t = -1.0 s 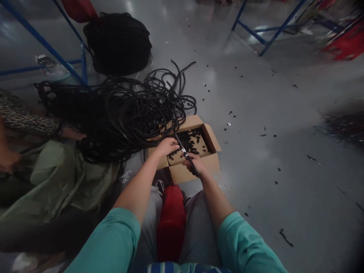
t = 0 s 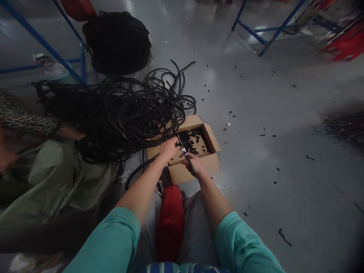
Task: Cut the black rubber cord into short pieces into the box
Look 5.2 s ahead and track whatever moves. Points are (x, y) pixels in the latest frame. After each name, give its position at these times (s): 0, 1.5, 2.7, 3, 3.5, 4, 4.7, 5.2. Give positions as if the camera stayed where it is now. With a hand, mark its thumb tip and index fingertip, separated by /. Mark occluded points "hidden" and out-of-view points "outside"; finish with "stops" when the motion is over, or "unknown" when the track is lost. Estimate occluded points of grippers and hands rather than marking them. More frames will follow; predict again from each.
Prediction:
black rubber cord: (177, 144) (173, 143) (173, 142) (172, 144) (173, 144) (174, 144) (173, 138) (173, 140)
left hand: (178, 147)/(179, 144) (178, 145)/(177, 144) (175, 144)/(176, 143) (175, 146)/(177, 144) (175, 146)/(176, 144) (176, 147)/(178, 144) (175, 142)/(177, 136) (177, 143)/(176, 140)

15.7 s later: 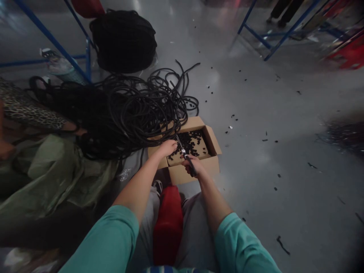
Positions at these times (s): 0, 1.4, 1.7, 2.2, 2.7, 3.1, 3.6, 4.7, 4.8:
left hand: (176, 146)/(176, 150) (176, 140)/(176, 139) (175, 142)/(176, 141) (177, 146)/(177, 147) (177, 147)/(176, 145) (177, 147)/(177, 147) (177, 147)/(177, 146) (177, 147)/(175, 151) (176, 145)/(176, 150)

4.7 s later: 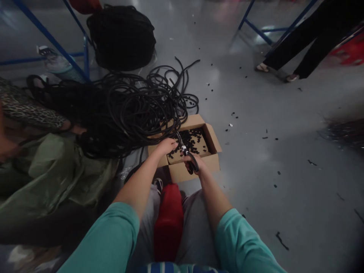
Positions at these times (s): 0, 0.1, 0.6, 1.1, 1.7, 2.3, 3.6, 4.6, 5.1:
black-handled scissors: (185, 149) (186, 149) (184, 150) (183, 151) (182, 152) (182, 151) (198, 145) (181, 149) (181, 148)
black rubber cord: (173, 145) (173, 144) (168, 147) (171, 145) (171, 144) (170, 148) (182, 144) (170, 139) (170, 139)
left hand: (176, 145)/(175, 149) (176, 143)/(176, 148) (175, 140)/(175, 139) (177, 145)/(176, 143) (176, 144)/(175, 145) (177, 143)/(175, 146) (183, 147)/(183, 145) (174, 142)/(175, 140) (174, 141)/(176, 140)
right hand: (183, 159)/(182, 155) (184, 159)/(183, 154) (183, 162)/(180, 154) (183, 161)/(179, 155) (180, 163)/(180, 157) (181, 161)/(180, 155) (190, 146)/(194, 143) (178, 158)/(176, 152) (178, 159)/(177, 152)

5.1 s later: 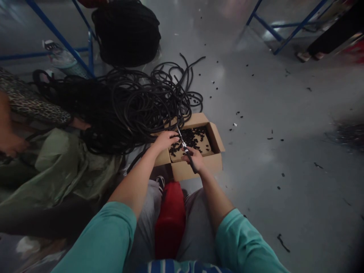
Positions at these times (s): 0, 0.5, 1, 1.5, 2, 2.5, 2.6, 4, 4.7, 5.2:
black rubber cord: (175, 136) (175, 137) (175, 141) (175, 143) (172, 146) (172, 148) (172, 148) (171, 148) (173, 148) (175, 145)
left hand: (178, 139)/(180, 138) (179, 138)/(180, 138) (180, 139)/(179, 143) (180, 141)/(176, 145) (181, 140)/(179, 145) (180, 146)/(179, 146) (181, 145)/(180, 146) (181, 144)/(178, 146) (181, 146)/(180, 145) (179, 142)/(177, 147)
right hand: (182, 157)/(181, 150) (183, 157)/(181, 151) (185, 157)/(182, 151) (184, 160)/(181, 152) (185, 161)/(182, 154) (188, 162)/(185, 155) (188, 162)/(185, 155) (187, 164)/(182, 155) (186, 163)/(184, 156) (188, 163)/(185, 156)

